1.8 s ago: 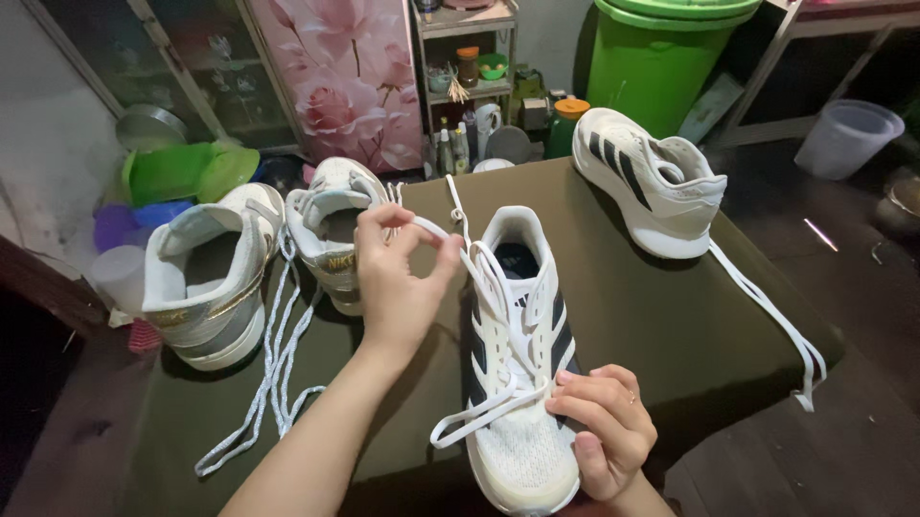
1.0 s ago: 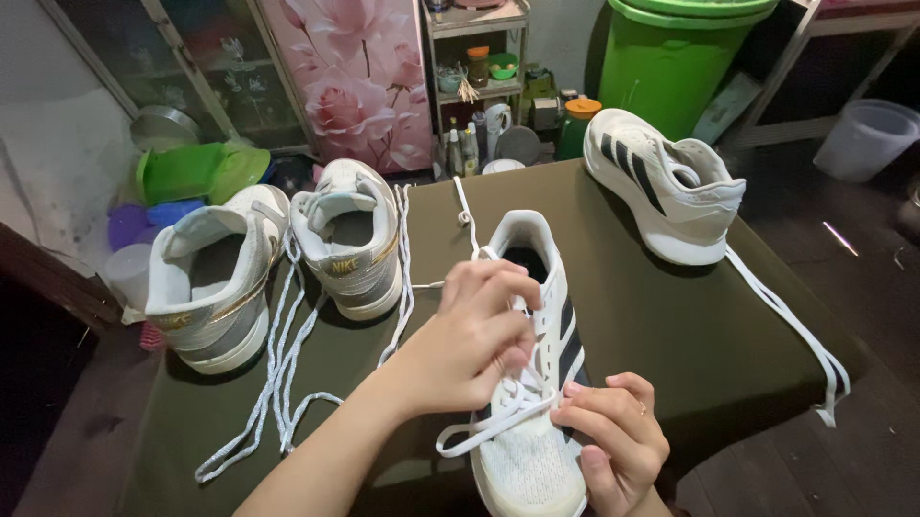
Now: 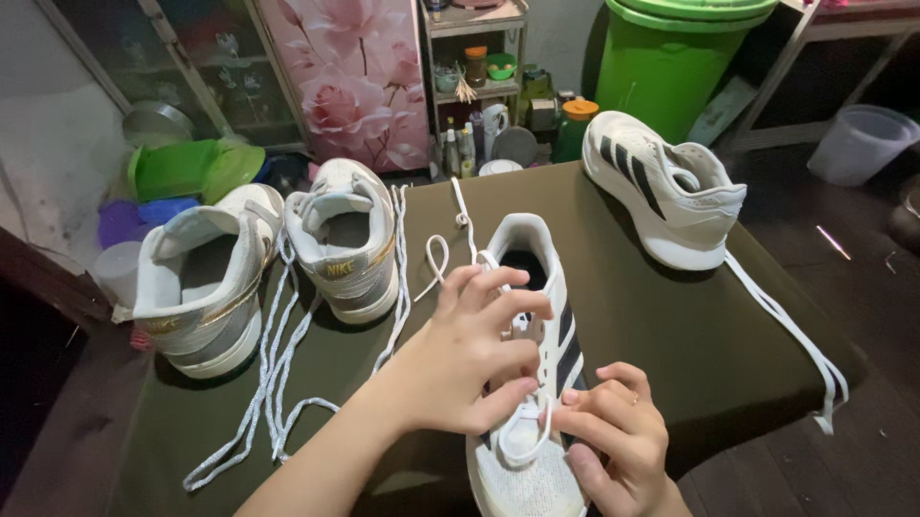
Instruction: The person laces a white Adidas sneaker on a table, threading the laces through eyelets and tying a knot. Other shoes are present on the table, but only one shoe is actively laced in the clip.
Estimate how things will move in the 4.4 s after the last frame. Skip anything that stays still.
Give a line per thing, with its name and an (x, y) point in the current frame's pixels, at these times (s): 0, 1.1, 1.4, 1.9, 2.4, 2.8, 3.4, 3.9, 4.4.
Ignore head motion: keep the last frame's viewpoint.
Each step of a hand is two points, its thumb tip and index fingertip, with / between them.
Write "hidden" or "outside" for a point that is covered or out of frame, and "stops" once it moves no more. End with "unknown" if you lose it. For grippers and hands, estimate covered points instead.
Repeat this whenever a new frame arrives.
white flat shoelace: (526, 405) (514, 362) (528, 377) (518, 351) (505, 317) (511, 322) (516, 292) (512, 228) (510, 243)
left hand: (527, 392)/(517, 376) (514, 333)/(512, 308) (520, 373)/(519, 350) (516, 348)/(509, 340) (504, 314)/(490, 310) (509, 318)/(496, 304) (502, 296)/(478, 265) (468, 278)/(458, 262) (498, 249)/(497, 251)
right hand: (574, 458)/(553, 416) (571, 456)/(548, 417) (570, 453)/(549, 418) (569, 455)/(548, 417) (571, 453)/(548, 417) (563, 407)/(554, 383) (541, 341)/(545, 348) (511, 184)/(508, 191) (510, 200)/(502, 194)

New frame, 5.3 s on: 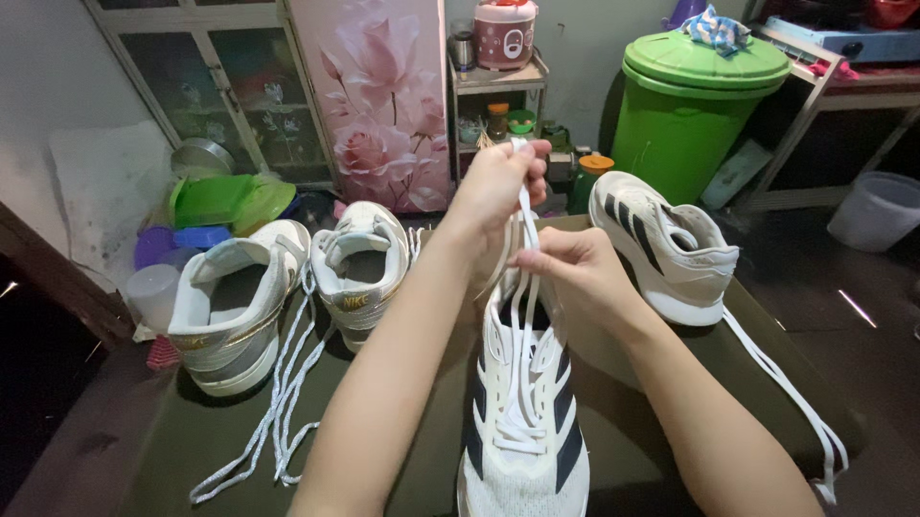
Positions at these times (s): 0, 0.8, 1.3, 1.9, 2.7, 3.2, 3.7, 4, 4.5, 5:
white Adidas sneaker with black stripes: (522, 409) (522, 409) (522, 409) (512, 430) (512, 420) (519, 413) (519, 412) (517, 414) (516, 418) (510, 423)
white flat shoelace: (525, 251) (526, 270) (525, 288) (519, 303) (510, 331) (515, 330) (518, 332) (513, 338) (487, 370) (496, 380)
left hand: (533, 142)/(549, 148) (485, 177)/(486, 193) (514, 288)/(499, 253) (513, 364)/(502, 323) (497, 334)/(472, 319) (502, 417)/(510, 399) (504, 430)/(506, 412) (519, 425)/(512, 402) (470, 354)/(468, 370) (485, 359)/(482, 381)
right hand: (526, 261)/(514, 266) (538, 254)/(521, 260) (529, 246)/(522, 248) (512, 233)/(509, 240) (546, 385)/(545, 367) (537, 472)/(554, 384) (541, 474)/(546, 395) (538, 474)/(541, 399) (538, 475)/(534, 405) (506, 411)/(503, 388)

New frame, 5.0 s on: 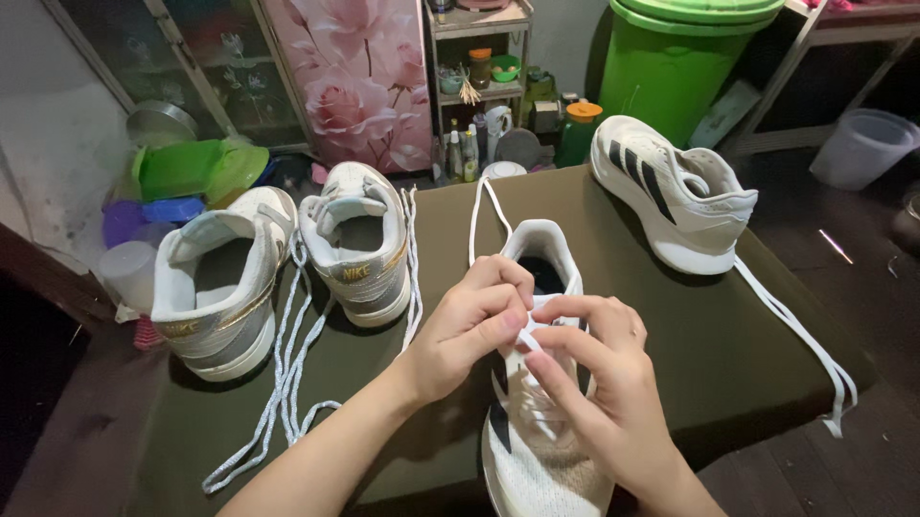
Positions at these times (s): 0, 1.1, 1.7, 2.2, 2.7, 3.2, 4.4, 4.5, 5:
white Adidas sneaker with black stripes: (545, 378) (545, 378) (545, 378) (545, 378) (545, 378) (545, 378) (553, 366) (549, 363) (569, 362)
white flat shoelace: (526, 337) (537, 331) (625, 302) (531, 310) (595, 289) (558, 314) (543, 277) (535, 278) (522, 279)
left hand: (516, 316)/(511, 339) (525, 330)/(519, 340) (491, 297)/(496, 333) (504, 307)/(515, 330) (513, 319)/(519, 344) (528, 352)/(535, 340) (471, 260)/(457, 249) (476, 265)/(462, 254) (481, 273)/(467, 262)
right hand: (539, 369)/(534, 345) (550, 340)/(560, 322) (733, 310)/(735, 317) (545, 332)/(540, 299) (652, 270)/(659, 272) (590, 322)/(602, 274) (587, 482)/(562, 452) (609, 472)/(585, 448) (666, 419)/(658, 397)

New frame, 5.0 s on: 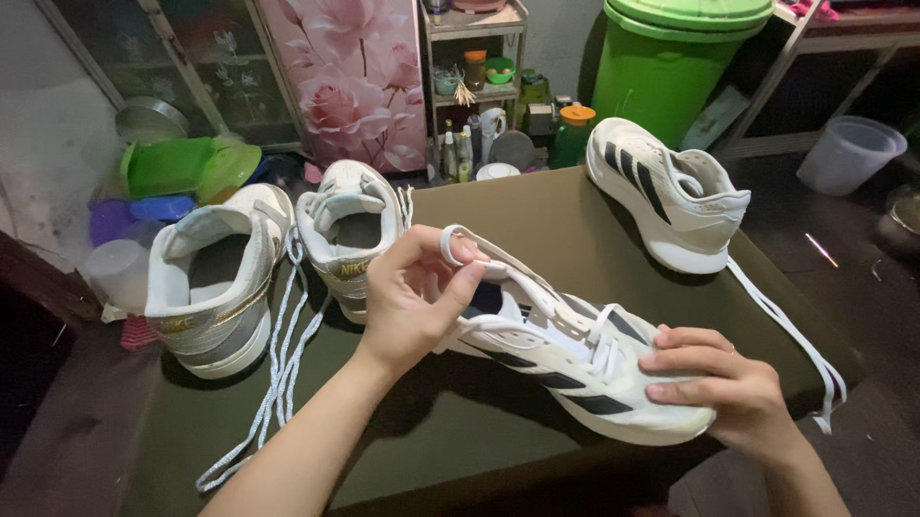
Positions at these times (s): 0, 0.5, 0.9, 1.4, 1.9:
white flat shoelace: (517, 276) (525, 277) (539, 291) (494, 328) (497, 327)
left hand: (477, 270)/(464, 259) (496, 285)/(485, 273) (522, 317)/(516, 301) (517, 383)/(508, 374) (537, 390)/(536, 383)
right hand: (658, 415)/(650, 393) (729, 394)/(666, 358) (697, 406)/(640, 384) (561, 320)/(527, 306) (588, 322)/(580, 324)

